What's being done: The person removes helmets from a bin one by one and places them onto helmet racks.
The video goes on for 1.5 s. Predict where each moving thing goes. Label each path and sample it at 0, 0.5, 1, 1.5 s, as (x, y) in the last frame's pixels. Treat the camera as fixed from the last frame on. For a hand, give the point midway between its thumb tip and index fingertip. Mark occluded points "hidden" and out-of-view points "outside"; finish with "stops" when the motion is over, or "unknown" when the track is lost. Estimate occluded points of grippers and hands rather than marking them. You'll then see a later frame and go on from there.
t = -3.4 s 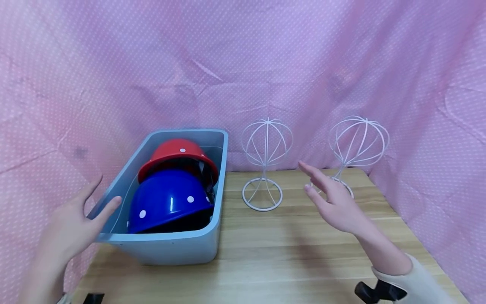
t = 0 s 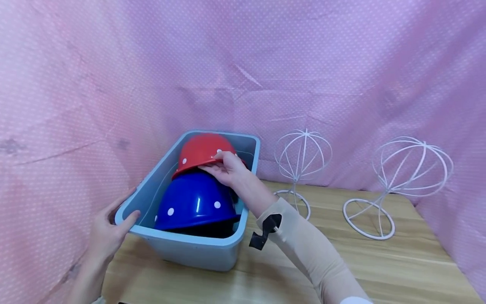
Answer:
red hard hat: (204, 152) (208, 145) (208, 134) (219, 120)
right hand: (212, 155) (218, 154) (228, 149) (244, 142)

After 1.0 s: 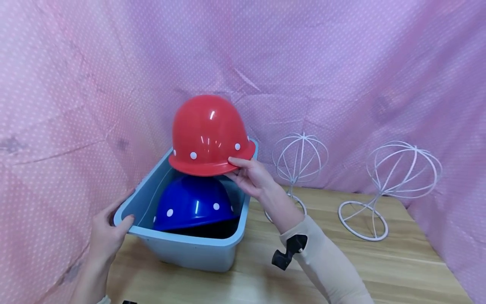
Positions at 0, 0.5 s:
red hard hat: (210, 136) (223, 122)
right hand: (227, 151) (244, 145)

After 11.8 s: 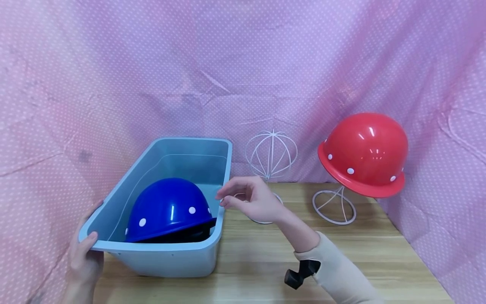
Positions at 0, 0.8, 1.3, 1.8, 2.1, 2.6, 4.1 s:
blue hard hat: (169, 211) (167, 210) (164, 207) (165, 207) (169, 210) (165, 211) (185, 149)
right hand: (218, 201) (177, 232) (180, 208) (187, 188) (195, 173) (185, 191) (210, 160)

